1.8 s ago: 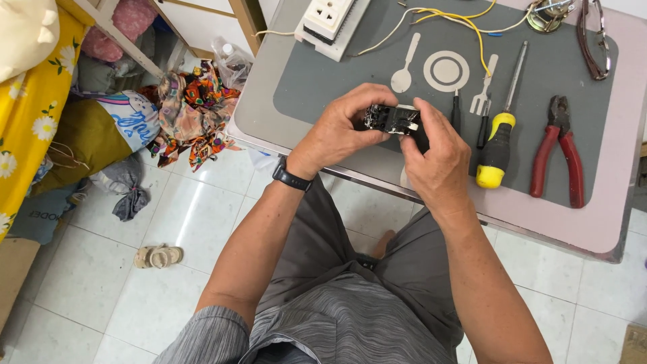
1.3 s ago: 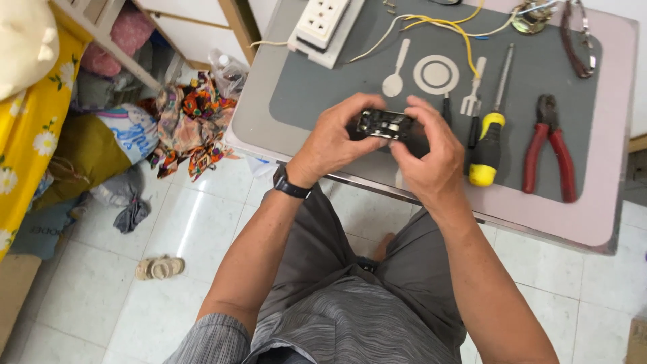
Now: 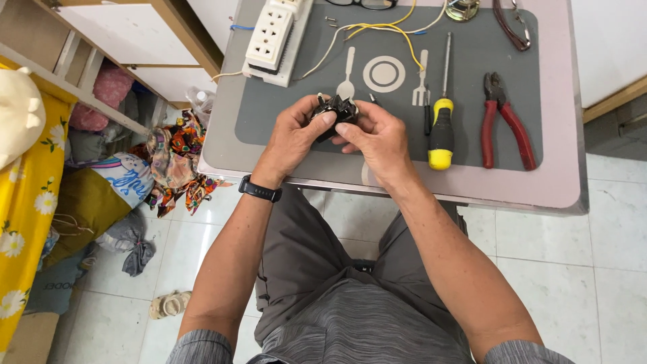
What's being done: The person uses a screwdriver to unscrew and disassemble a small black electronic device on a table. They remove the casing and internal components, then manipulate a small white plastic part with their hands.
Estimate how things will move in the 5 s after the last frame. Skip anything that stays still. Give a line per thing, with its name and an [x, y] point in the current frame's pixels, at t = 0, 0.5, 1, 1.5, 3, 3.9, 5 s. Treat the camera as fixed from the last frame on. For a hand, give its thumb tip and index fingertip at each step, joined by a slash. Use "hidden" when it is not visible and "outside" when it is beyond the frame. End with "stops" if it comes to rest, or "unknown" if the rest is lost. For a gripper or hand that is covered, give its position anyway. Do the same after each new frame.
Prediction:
black circuit breaker body: [336, 114] [328, 117] [330, 128] [340, 125] [341, 118] [341, 120] [308, 118]
black plastic casing cover: [335, 108] [327, 112] [329, 125] [339, 122] [335, 110] [334, 110] [304, 113]
yellow and black screwdriver: [442, 128] [442, 128] [442, 128] [442, 128] [442, 128] [442, 128] [442, 73]
left hand: [335, 115]/[336, 100] [336, 120]/[329, 92] [323, 148]/[339, 113] [333, 145]/[348, 109] [331, 125]/[330, 91] [326, 121]/[333, 91] [305, 135]/[298, 96]
right hand: [339, 128]/[346, 105] [403, 115]/[416, 92] [335, 148]/[345, 115] [339, 143]/[352, 113] [340, 131]/[340, 113] [350, 125]/[342, 116] [412, 116]/[420, 115]

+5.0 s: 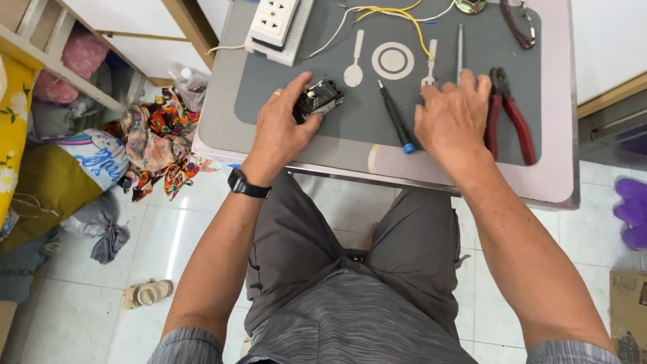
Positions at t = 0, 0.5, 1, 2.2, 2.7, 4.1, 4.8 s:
black circuit breaker body: [319, 99] [319, 102] [319, 106] [314, 111] stops
small black precision screwdriver: hidden hidden [352, 123] hidden hidden hidden [365, 112]
yellow and black screwdriver: [460, 63] [479, 123] stops
left hand: [316, 118]/[311, 75] [311, 104]/[308, 70] [314, 123]/[314, 79] [308, 126]/[318, 89] [309, 125]/[318, 89] [309, 124]/[314, 88] [308, 124]/[312, 87]
right hand: [423, 105]/[430, 105] [424, 104]/[410, 89] [351, 120]/[345, 114] [330, 110]/[335, 128] [349, 119]/[324, 116] [337, 112]/[335, 116] [361, 102]/[365, 115]

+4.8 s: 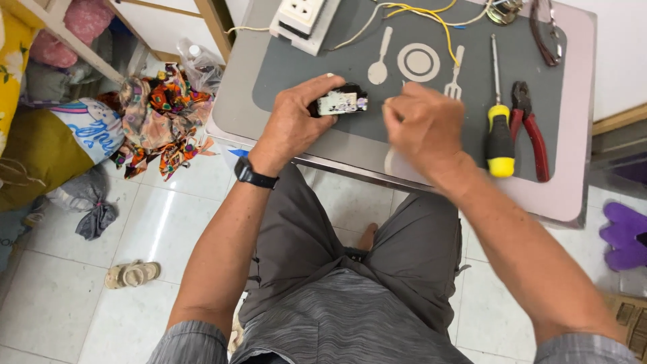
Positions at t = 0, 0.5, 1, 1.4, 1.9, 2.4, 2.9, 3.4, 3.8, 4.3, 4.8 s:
black circuit breaker body: [340, 103] [350, 103] [372, 103] [378, 106] [371, 108] [346, 105] [342, 105] [341, 108] stops
black plastic casing cover: [340, 94] [347, 93] [371, 92] [376, 94] [369, 96] [346, 96] [343, 96] stops
small black precision screwdriver: [394, 111] [422, 102] [449, 93] [449, 93] [449, 93] [449, 93] [424, 91] [376, 116] [366, 116] [369, 112] [372, 107]
black screwdriver with blue cap: [413, 100] [413, 100] hidden hidden hidden [425, 112] [387, 91] stops
small round holographic sticker: [362, 102] [372, 96] [393, 95] [394, 101] [389, 104] [368, 106] [363, 107] [362, 110] stops
left hand: [333, 118]/[344, 79] [346, 127]/[349, 81] [365, 125]/[360, 82] [367, 106]/[362, 82] [359, 111]/[346, 63] [349, 125]/[350, 82] [336, 120]/[349, 84] [337, 121]/[351, 87] [338, 120]/[352, 87] [337, 121]/[351, 91] [333, 119]/[348, 91]
right hand: [391, 101]/[394, 115] [423, 97]/[415, 94] [369, 111]/[368, 111] [370, 116]/[372, 109] [379, 111]/[380, 92] [402, 130]/[423, 111] [436, 98]/[441, 104] [385, 120]/[381, 118] [373, 116]/[374, 121] [374, 115]/[379, 129] [381, 110]/[385, 122]

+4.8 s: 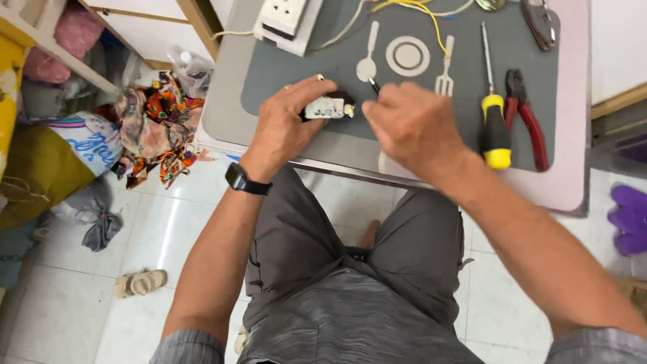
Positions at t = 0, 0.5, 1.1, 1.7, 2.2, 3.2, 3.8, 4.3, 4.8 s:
small black precision screwdriver: [361, 105] [365, 100] [338, 111] [397, 101] [381, 104] [351, 111] [331, 111] [436, 48] [505, 25]
small round holographic sticker: [349, 109] hidden hidden [350, 101] [349, 101] [346, 102] hidden hidden [520, 17]
left hand: [324, 118]/[336, 89] [327, 118]/[336, 85] [327, 122]/[335, 89] [326, 123]/[333, 85] [327, 123]/[332, 86] [324, 124]/[327, 87] [324, 122]/[327, 88] [318, 122]/[319, 88] [322, 120]/[318, 84]
right hand: [370, 107]/[375, 118] [348, 106]/[356, 106] [348, 113]/[355, 120] [370, 106]/[386, 85] [350, 111]/[352, 111] [346, 110]/[347, 99] [349, 102]/[355, 112] [437, 49]/[437, 49] [521, 23]/[514, 23]

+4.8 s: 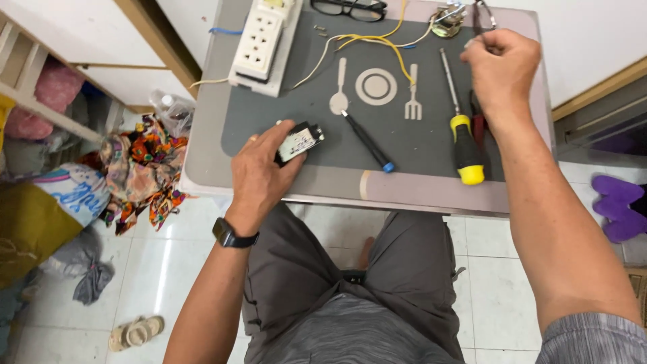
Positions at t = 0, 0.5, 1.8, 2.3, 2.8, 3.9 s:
black circuit breaker body: [298, 144] [300, 143] [301, 145] [318, 127] [349, 138] [344, 137]
black plastic casing cover: [295, 134] [298, 133] [298, 135] [315, 118] [347, 126] [342, 131]
small black precision screwdriver: [458, 53] [518, 27] [431, 92] [412, 106] stops
left hand: [300, 155]/[292, 124] [306, 152]/[296, 125] [305, 160]/[298, 125] [326, 144]/[314, 104] [354, 166]/[343, 115] [334, 152]/[354, 113]
right hand: [472, 50]/[466, 50] [506, 22]/[497, 22] [433, 96]/[425, 78] [415, 197]/[401, 165] [351, 144]/[353, 132] [333, 158]/[351, 124]

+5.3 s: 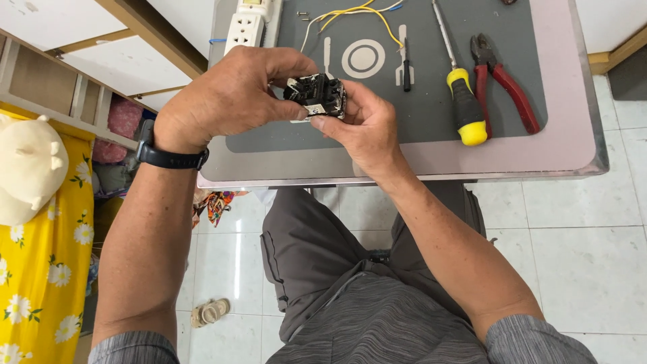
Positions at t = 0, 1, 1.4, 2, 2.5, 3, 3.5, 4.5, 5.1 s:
black circuit breaker body: [317, 100] [322, 98] [326, 103] [329, 103] [339, 102] [357, 97] [356, 99] [364, 101] [337, 115]
black plastic casing cover: [314, 91] [318, 85] [313, 78] [288, 64] [267, 84] [266, 98] [263, 99] [304, 46] [304, 46]
left hand: [307, 114]/[317, 88] [307, 106]/[319, 62] [303, 102]/[311, 53] [280, 83]/[286, 35] [249, 81]/[271, 91] [248, 93]/[273, 91] [247, 89]/[274, 88] [311, 65]/[308, 26] [322, 134]/[300, 74]
right hand: [314, 121]/[324, 88] [320, 117]/[324, 92] [322, 118]/[330, 86] [325, 119]/[335, 91] [339, 118]/[346, 87] [360, 115]/[367, 78] [360, 117]/[366, 82] [366, 117]/[371, 86] [346, 135]/[346, 99]

